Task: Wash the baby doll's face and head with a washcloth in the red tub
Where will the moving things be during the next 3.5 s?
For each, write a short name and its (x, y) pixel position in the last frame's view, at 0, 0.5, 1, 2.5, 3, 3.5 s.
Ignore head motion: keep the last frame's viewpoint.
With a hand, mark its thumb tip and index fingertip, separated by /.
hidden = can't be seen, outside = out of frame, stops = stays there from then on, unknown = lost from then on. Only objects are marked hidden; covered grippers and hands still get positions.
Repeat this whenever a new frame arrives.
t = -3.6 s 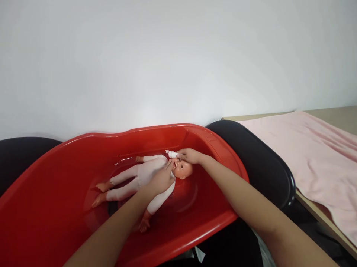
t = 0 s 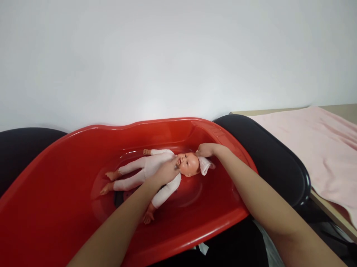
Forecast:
small white washcloth: (205, 165) (200, 173) (194, 185) (183, 183) (192, 180) (181, 158)
right hand: (194, 157)/(201, 160) (197, 167)/(200, 168) (193, 178)/(193, 176) (193, 172)/(182, 155) (194, 172)/(183, 156) unknown

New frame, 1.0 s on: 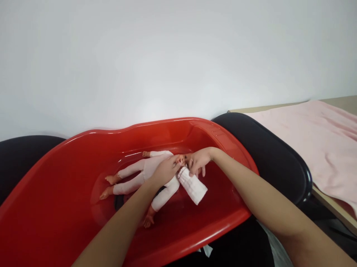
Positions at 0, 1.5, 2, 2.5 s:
small white washcloth: (192, 185) (183, 184) (191, 180) (179, 159)
left hand: (182, 161)/(185, 160) (182, 181)/(185, 180) (189, 181)/(196, 169) (171, 158)/(174, 153)
right hand: (191, 179)/(192, 177) (192, 173)/(181, 156) (193, 172)/(182, 156) unknown

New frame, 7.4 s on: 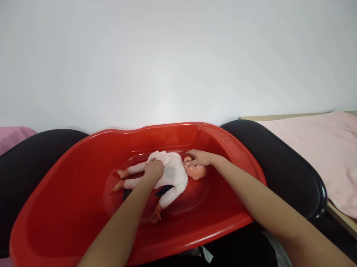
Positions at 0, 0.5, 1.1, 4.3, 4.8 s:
small white washcloth: (160, 158) (171, 158) (160, 158) hidden hidden
left hand: (160, 164)/(162, 157) (170, 168)/(180, 160) (163, 166)/(169, 162) unknown
right hand: (186, 166)/(185, 158) (188, 176)/(181, 161) (187, 173)/(184, 164) stops

